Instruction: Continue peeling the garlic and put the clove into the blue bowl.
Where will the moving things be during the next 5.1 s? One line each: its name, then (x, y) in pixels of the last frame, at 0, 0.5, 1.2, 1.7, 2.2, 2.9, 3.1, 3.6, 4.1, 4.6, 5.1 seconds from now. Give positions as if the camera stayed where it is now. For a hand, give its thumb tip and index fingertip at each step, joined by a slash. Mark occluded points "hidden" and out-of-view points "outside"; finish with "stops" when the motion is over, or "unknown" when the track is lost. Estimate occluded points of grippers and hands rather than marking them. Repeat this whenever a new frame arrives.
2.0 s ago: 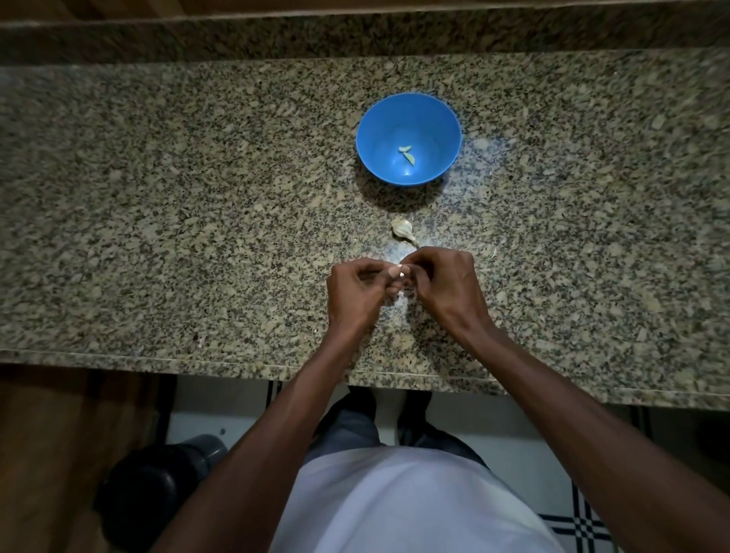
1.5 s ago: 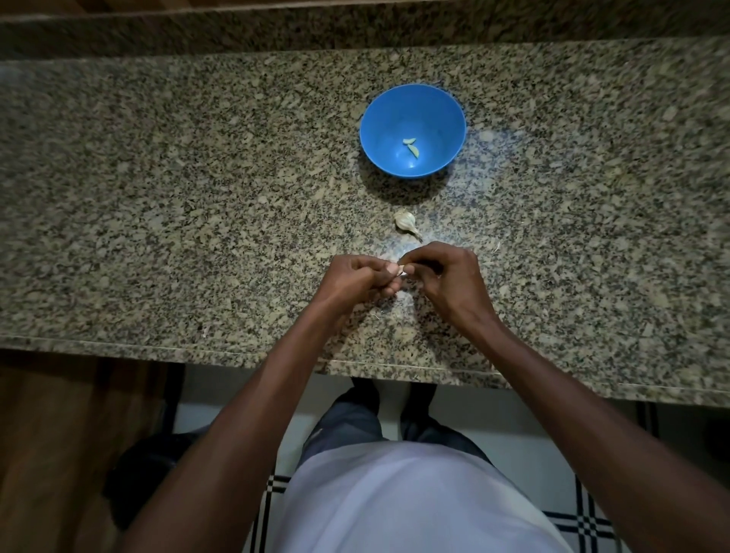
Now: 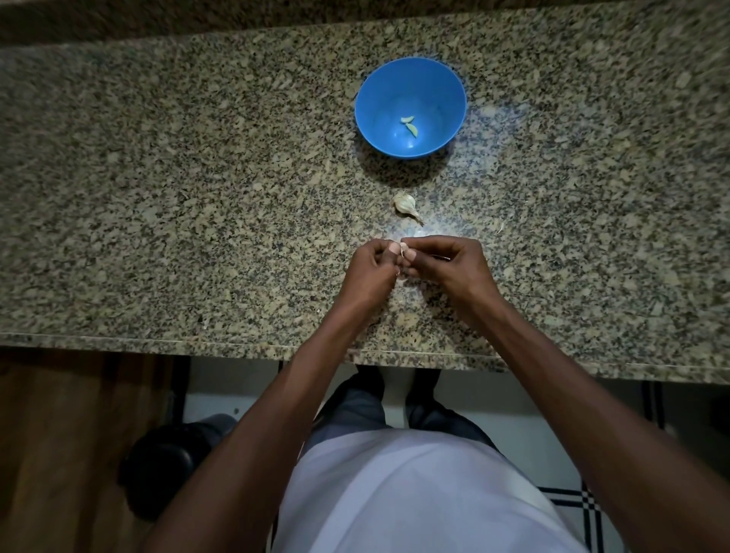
left hand: (394, 245)/(402, 250) (376, 258)/(373, 251) (393, 250)/(391, 252) (392, 268)/(400, 262) (392, 268)/(391, 256) (394, 252)/(393, 248) (394, 250)/(394, 248) (395, 245)/(402, 253) (388, 247)/(396, 254) (402, 256)/(391, 254) (389, 260)/(382, 255)

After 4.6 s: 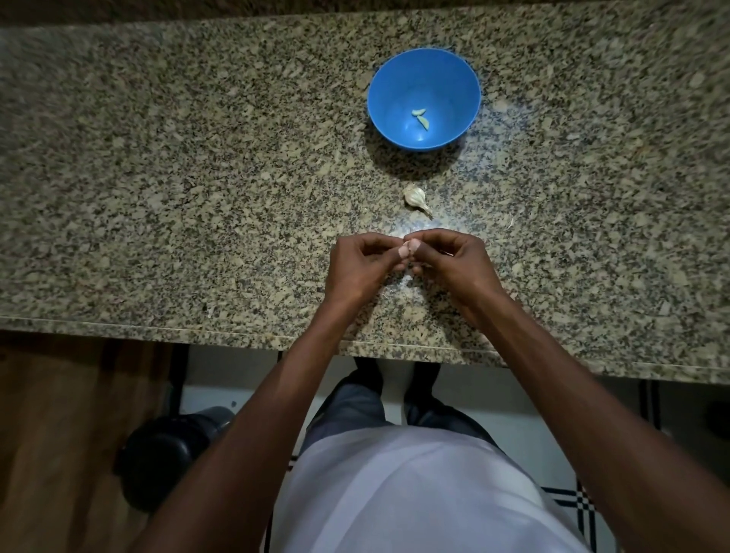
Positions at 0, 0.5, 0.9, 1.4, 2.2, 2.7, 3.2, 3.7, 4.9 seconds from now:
small garlic clove: (408, 247) (404, 247) (403, 248) (409, 247) (460, 231) stops
papery garlic skin: hidden hidden hidden hidden (351, 248) (328, 256) (323, 262) (325, 271) (38, 539)
left hand: (413, 248)/(401, 246) (399, 252)/(391, 247) (401, 260)/(398, 252) (402, 250)/(396, 246) (348, 258)/(348, 248) (323, 264)/(321, 254) (322, 268)/(320, 259) (321, 275)/(321, 266) (51, 537)/(40, 538)
right hand: (414, 246)/(410, 242) (410, 248)/(408, 246) (407, 245)/(406, 243) (417, 245)/(417, 246) (405, 254)/(411, 257) (401, 247)/(389, 248) (409, 280)/(404, 255) (382, 294)/(380, 263) (46, 501)/(37, 498)

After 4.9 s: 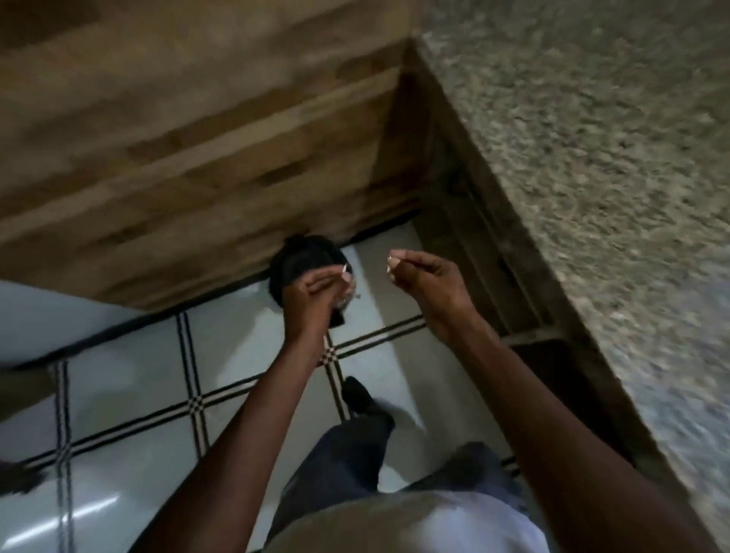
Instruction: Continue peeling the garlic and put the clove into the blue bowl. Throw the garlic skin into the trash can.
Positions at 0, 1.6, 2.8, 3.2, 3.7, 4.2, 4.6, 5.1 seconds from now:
left hand: (351, 281)/(346, 273) (299, 280)/(288, 288) (541, 286)/(556, 288) outside outside outside outside outside
right hand: (392, 268)/(391, 259) (304, 271)/(307, 264) (690, 390)/(699, 370) outside outside outside outside outside

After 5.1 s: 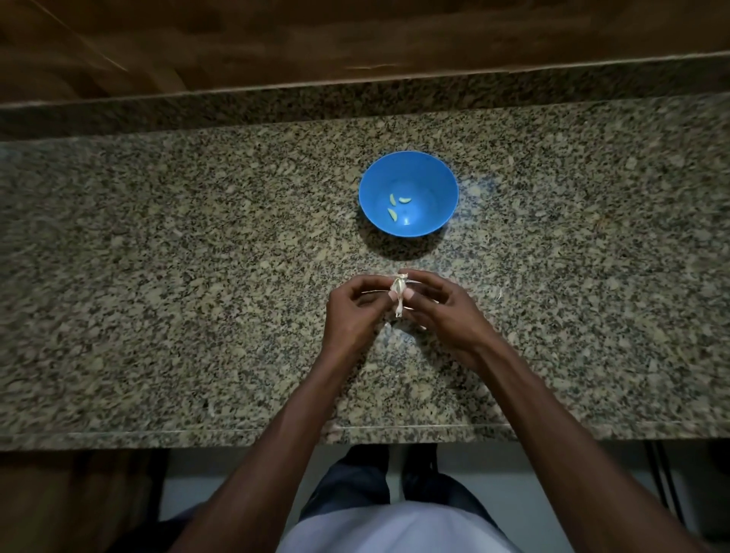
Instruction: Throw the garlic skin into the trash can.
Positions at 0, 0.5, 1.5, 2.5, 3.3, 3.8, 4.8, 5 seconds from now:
small garlic clove: hidden hidden (386, 305) (419, 313) (418, 314) (417, 314) (407, 301) (410, 305)
left hand: (397, 294)/(389, 286) (393, 292)/(393, 286) (385, 307)/(387, 295) (413, 318)/(411, 311) (389, 317)/(376, 304) (418, 319)/(414, 309) (400, 301)/(397, 297) (406, 304)/(402, 301)
right hand: (403, 292)/(401, 276) (399, 292)/(406, 279) (418, 287)/(414, 278) (427, 314)/(424, 311) (429, 327)/(426, 322) (420, 313)/(421, 313) (410, 298)/(412, 296) (413, 302)/(413, 299)

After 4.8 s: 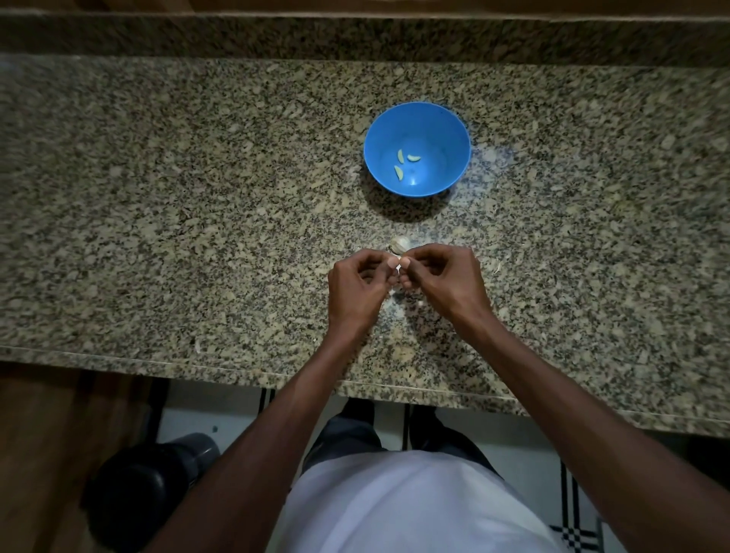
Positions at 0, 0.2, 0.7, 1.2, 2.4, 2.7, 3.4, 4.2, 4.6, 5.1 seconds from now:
small garlic clove: (399, 262) (402, 266) (406, 274) (402, 269) (405, 272) (401, 270) (405, 271) (410, 277) stops
left hand: (391, 261)/(389, 258) (397, 265)/(393, 262) (404, 274)/(399, 272) (394, 270)/(397, 264) (393, 272)/(396, 272) (387, 271)/(393, 267) (401, 272)/(400, 266) (402, 281)/(403, 273) (402, 274)/(397, 258) (407, 278)/(391, 250)
right hand: (401, 259)/(405, 258) (404, 264)/(406, 261) (412, 269)/(406, 268) (409, 267)/(406, 270) (411, 267)/(410, 273) (409, 266)/(406, 268) (411, 269)/(410, 265) (411, 274)/(409, 268) (412, 272)/(414, 267) (419, 280)/(416, 281)

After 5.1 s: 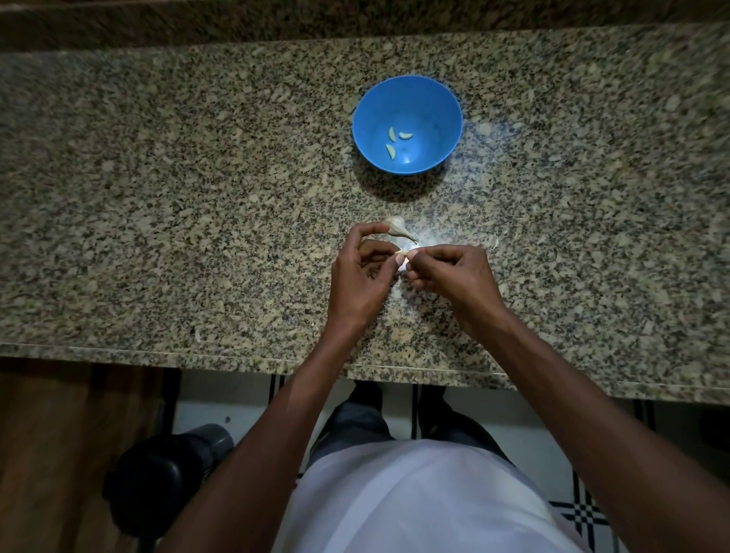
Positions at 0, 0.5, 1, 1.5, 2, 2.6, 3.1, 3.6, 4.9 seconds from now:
small garlic clove: (405, 255) (401, 263) (403, 260) (406, 253) (398, 260) (419, 255) (429, 258) hidden hidden
papery garlic skin: hidden hidden hidden hidden hidden (362, 260) (373, 258) (363, 258) (281, 313)
left hand: (400, 256)/(383, 228) (397, 263)/(394, 246) (403, 263)/(401, 262) (401, 259)/(397, 254) (382, 262)/(385, 257) (362, 263)/(362, 259) (380, 264)/(373, 254) (358, 260)/(362, 258) (280, 317)/(276, 316)
right hand: (413, 258)/(411, 259) (407, 267)/(404, 271) (405, 257)/(400, 236) (411, 252)/(411, 244) (404, 258)/(403, 258) (424, 254)/(422, 253) (435, 254)/(430, 250) (407, 256)/(409, 244) (365, 312)/(358, 310)

